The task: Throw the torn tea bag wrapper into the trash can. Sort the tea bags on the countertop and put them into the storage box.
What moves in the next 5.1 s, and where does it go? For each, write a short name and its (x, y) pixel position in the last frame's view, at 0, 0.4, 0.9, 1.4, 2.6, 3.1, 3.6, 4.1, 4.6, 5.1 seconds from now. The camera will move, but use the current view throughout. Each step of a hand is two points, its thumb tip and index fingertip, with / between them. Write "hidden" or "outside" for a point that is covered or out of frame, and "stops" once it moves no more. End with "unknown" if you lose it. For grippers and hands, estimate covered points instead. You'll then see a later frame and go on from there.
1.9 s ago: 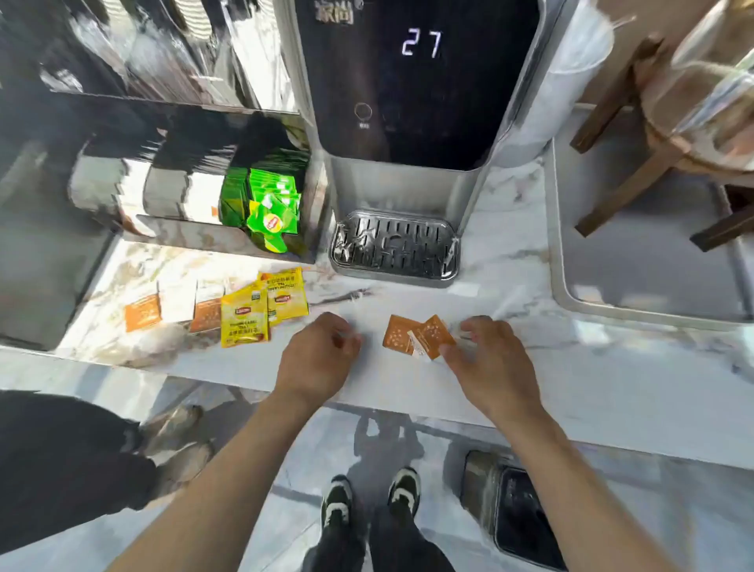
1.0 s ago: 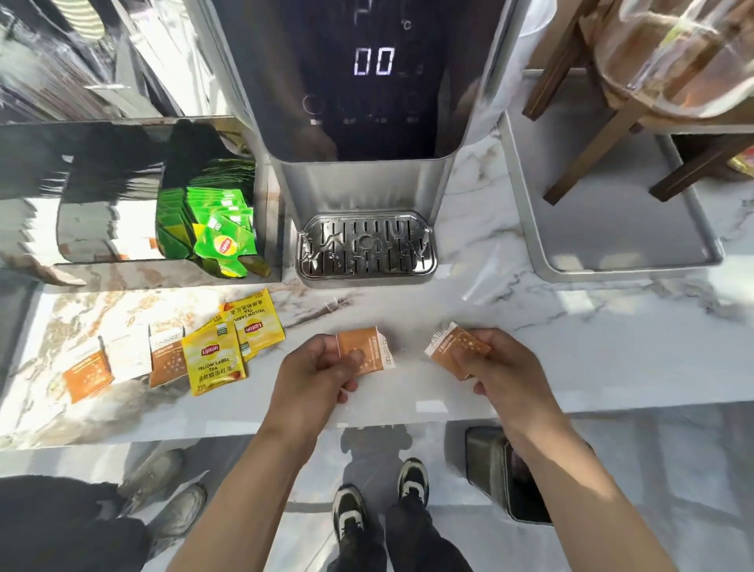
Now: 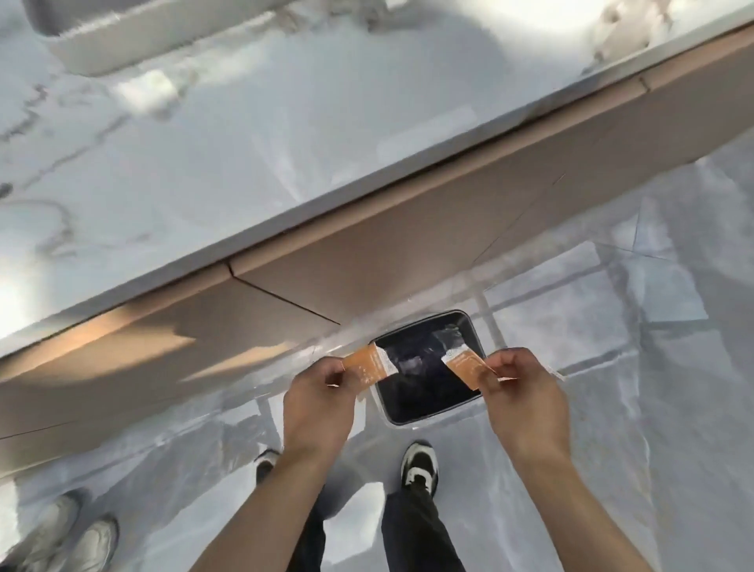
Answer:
torn orange wrapper piece: (370, 366) (402, 365) hidden hidden hidden hidden hidden hidden hidden hidden
torn orange wrapper piece: (467, 366) (451, 370) hidden hidden hidden hidden hidden hidden hidden hidden
left hand: (358, 369)/(361, 374) (393, 367)/(391, 362) (393, 384)/(381, 362) (154, 445)/(89, 267) unknown
right hand: (483, 368)/(487, 363) (459, 384)/(460, 377) (457, 382)/(476, 349) unknown

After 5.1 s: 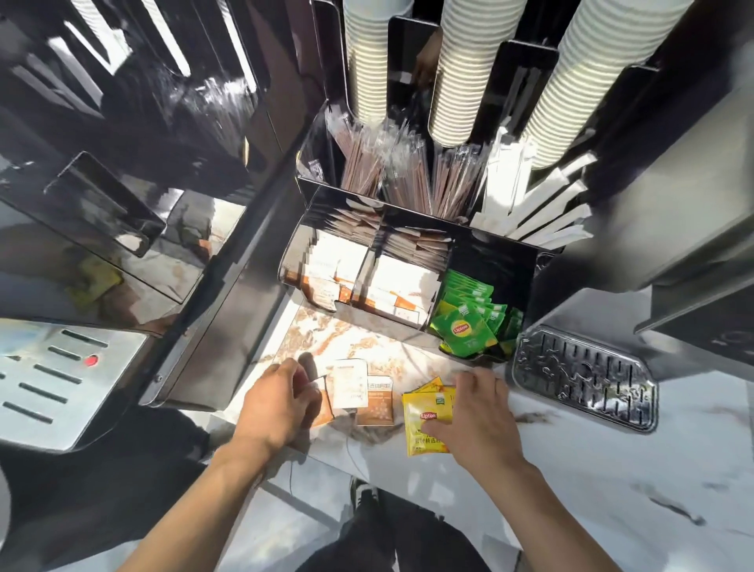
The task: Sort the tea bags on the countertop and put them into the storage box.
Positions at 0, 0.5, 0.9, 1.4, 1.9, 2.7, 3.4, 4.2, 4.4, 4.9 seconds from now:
yellow Lipton tea bags: (428, 419) (443, 420) (437, 421) (454, 425) (463, 420) (507, 314) (459, 336) (456, 331) (453, 332) (465, 336)
orange and white sachets: (348, 393) (362, 399) (365, 401) (388, 424) (378, 412) (407, 309) (404, 298) stops
left hand: (317, 387)/(308, 382) (351, 386)/(353, 342) (352, 386)/(353, 365) (380, 405)/(387, 367) (366, 395)/(374, 379) (386, 307)/(405, 309) (322, 288)/(341, 282) (335, 294)/(354, 282) (329, 293)/(348, 281) (344, 317)/(368, 298)
right hand: (422, 418)/(454, 373) (462, 418)/(451, 360) (463, 411)/(442, 380) (468, 420)/(468, 395) (477, 418)/(475, 394) (516, 316)/(510, 296) (482, 345)/(481, 323) (492, 318)/(493, 333) (483, 337)/(485, 350) (499, 347)/(493, 325)

